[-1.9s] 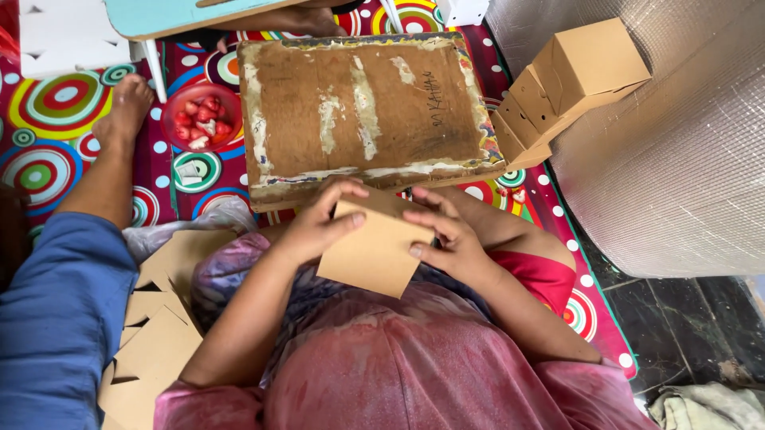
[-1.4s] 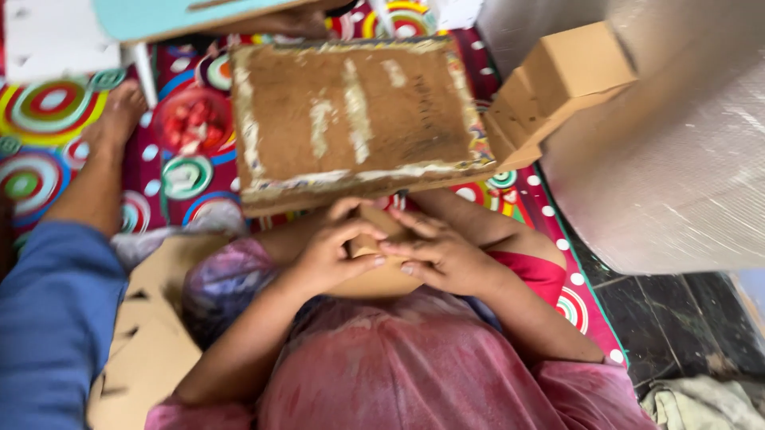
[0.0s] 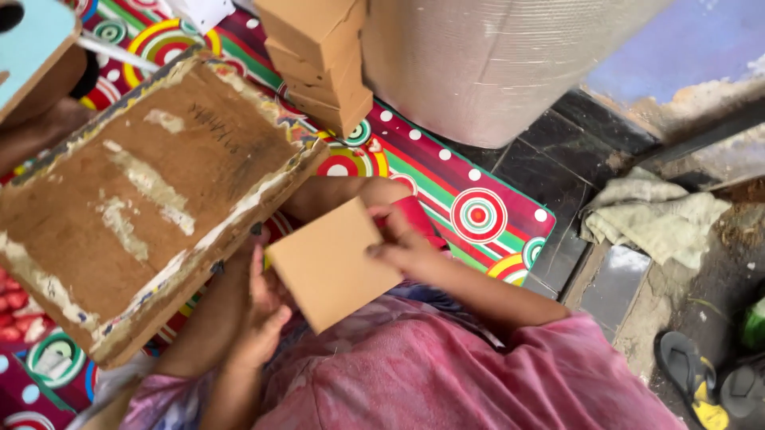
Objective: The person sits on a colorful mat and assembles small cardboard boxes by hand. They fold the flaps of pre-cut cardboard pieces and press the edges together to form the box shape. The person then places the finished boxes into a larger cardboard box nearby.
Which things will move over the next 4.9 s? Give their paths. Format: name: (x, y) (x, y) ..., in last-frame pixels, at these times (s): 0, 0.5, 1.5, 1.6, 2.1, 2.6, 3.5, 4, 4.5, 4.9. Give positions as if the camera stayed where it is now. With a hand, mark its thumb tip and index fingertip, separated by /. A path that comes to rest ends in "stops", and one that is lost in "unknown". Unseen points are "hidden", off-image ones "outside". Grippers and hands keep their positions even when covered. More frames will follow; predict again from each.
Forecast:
small brown cardboard box: (333, 263) (216, 325) (223, 288) (223, 287) (326, 251) (411, 137) (391, 130) stops
flat pre-cut brown cardboard sheet: outside outside outside outside outside outside outside outside (99, 284) (198, 184)
left hand: (287, 311)/(258, 247) (189, 359)/(193, 326) unknown
right hand: (371, 253)/(367, 217) (355, 152)/(360, 143) outside outside (359, 226)/(335, 203) (425, 145)/(444, 151) unknown

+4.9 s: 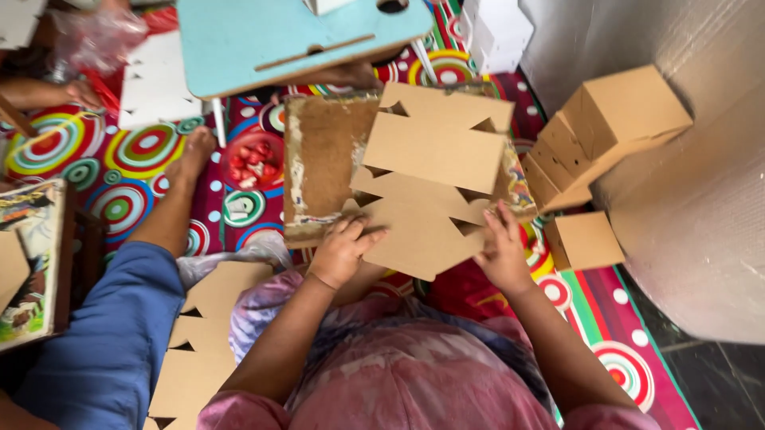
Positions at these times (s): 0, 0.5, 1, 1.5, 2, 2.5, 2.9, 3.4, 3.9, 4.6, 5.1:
flat pre-cut brown cardboard sheet: (430, 177) (411, 189) (415, 164) (414, 151) stops
left hand: (371, 241)/(386, 234) (377, 258)/(386, 249) (394, 244)/(395, 232) (405, 240)/(401, 226) (402, 226)/(395, 224) (387, 224)/(377, 219) (402, 254)/(407, 227) (401, 250)/(406, 227) (396, 248)/(398, 225) stops
right hand: (478, 256)/(485, 212) (447, 260)/(433, 247) (433, 247)/(435, 241) (427, 233)/(430, 229) (421, 228)/(430, 227) (410, 229)/(425, 223) (415, 231)/(425, 221) (407, 257)/(409, 229) (436, 253)/(434, 226) (437, 248)/(441, 230) (443, 236)/(447, 219)

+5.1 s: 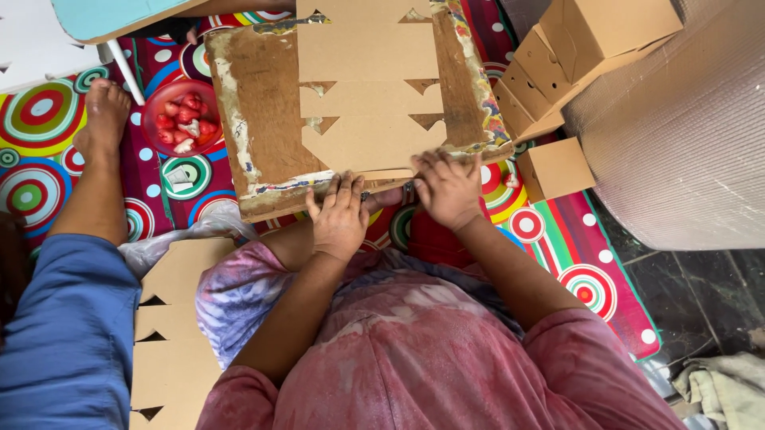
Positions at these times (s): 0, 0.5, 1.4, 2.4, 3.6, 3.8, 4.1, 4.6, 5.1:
flat pre-cut brown cardboard sheet: (369, 84) (364, 80) (371, 106) (426, 109) (398, 134) (401, 130) (401, 133) (410, 142) (410, 146)
left hand: (363, 204)/(360, 176) (313, 148)/(296, 115) (332, 192)/(335, 173) (368, 192)/(360, 151) (346, 201)/(343, 191) (338, 200)/(328, 175) (321, 193)/(311, 172) (318, 173)/(306, 154) (317, 162)/(293, 143)
right hand: (413, 181)/(415, 162) (373, 199)/(371, 170) (416, 180)/(417, 178) (374, 154)/(371, 145) (360, 205)/(355, 181) (358, 190)/(350, 175) (351, 183)/(352, 177) (339, 171)/(354, 169) (340, 161)/(359, 121)

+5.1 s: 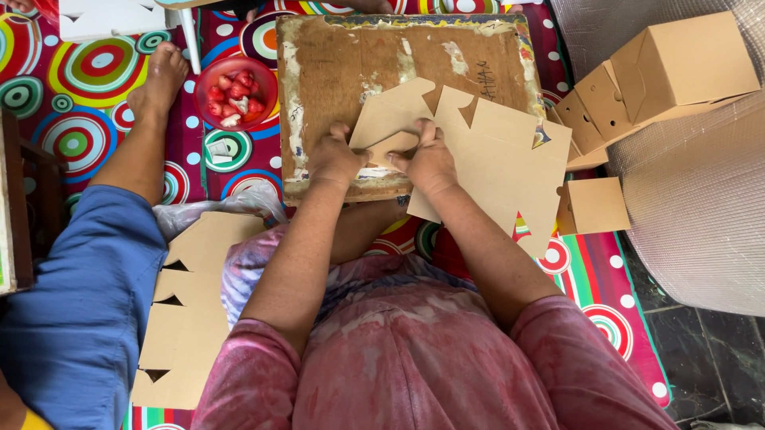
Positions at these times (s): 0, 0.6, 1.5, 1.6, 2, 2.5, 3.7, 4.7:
flat pre-cut brown cardboard sheet: (461, 158) (459, 155) (458, 154) (457, 156) (457, 160) (464, 166) (429, 129) (380, 114)
left hand: (367, 156)/(347, 134) (356, 151)/(339, 107) (348, 142)/(332, 113) (348, 142)/(333, 117) (350, 144)/(335, 116) (353, 126)/(352, 130) (392, 273)/(395, 263) (387, 220)/(398, 190)
right hand: (389, 160)/(416, 124) (360, 185)/(361, 160) (403, 190)/(399, 175) (395, 188)/(392, 172) (363, 176)/(359, 159) (424, 208)/(423, 186) (372, 222)/(371, 204) (444, 193)/(448, 184)

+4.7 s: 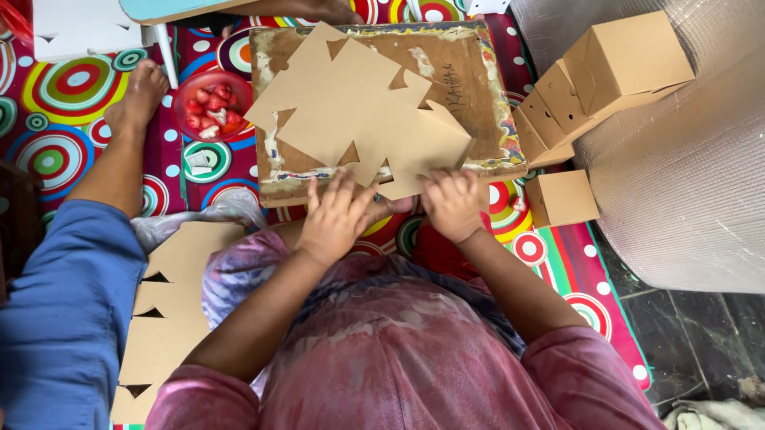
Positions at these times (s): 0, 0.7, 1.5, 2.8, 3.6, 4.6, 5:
flat pre-cut brown cardboard sheet: (356, 115) (313, 181) (320, 181) (319, 164) (317, 164) (322, 154) (330, 160)
left hand: (368, 216)/(377, 186) (394, 204)/(383, 179) (389, 214)/(391, 194) (381, 173)/(371, 162) (382, 173)/(373, 164) (332, 224)/(320, 180) (327, 224)/(332, 198)
right hand: (422, 189)/(425, 180) (414, 196)/(407, 188) (416, 211)/(418, 202) (388, 198)/(384, 175) (428, 185)/(427, 170) (392, 212)/(388, 181) (373, 202)/(368, 192)

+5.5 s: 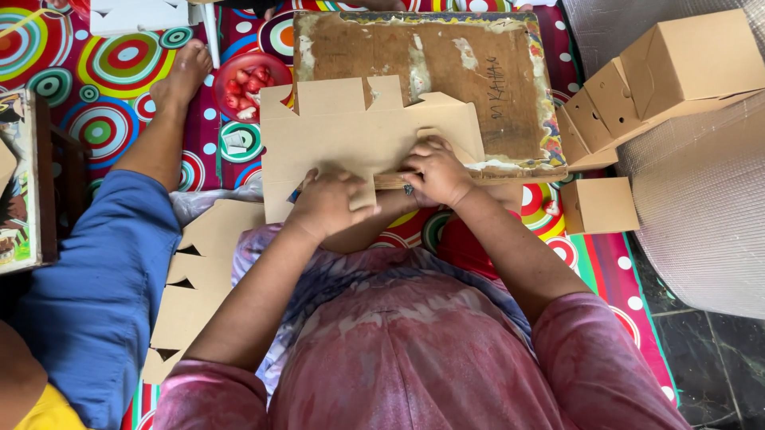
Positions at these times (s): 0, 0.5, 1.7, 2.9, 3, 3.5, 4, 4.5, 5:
flat pre-cut brown cardboard sheet: (365, 139) (367, 136) (365, 134) (390, 146) (390, 148) (413, 125) (410, 120) stops
left hand: (371, 198)/(365, 185) (386, 171)/(371, 165) (378, 163)/(361, 148) (329, 221)/(307, 200) (328, 225)/(325, 205) (345, 195)/(350, 182) (343, 159)/(341, 147) (377, 158)/(361, 155) (368, 150)/(356, 141)
right hand: (404, 178)/(404, 167) (398, 169)/(413, 160) (399, 188)/(402, 174) (411, 194)/(399, 183) (408, 199)/(397, 187) (418, 185)/(411, 166) (411, 162)/(426, 161) (410, 143)/(426, 144) (388, 176)/(386, 161)

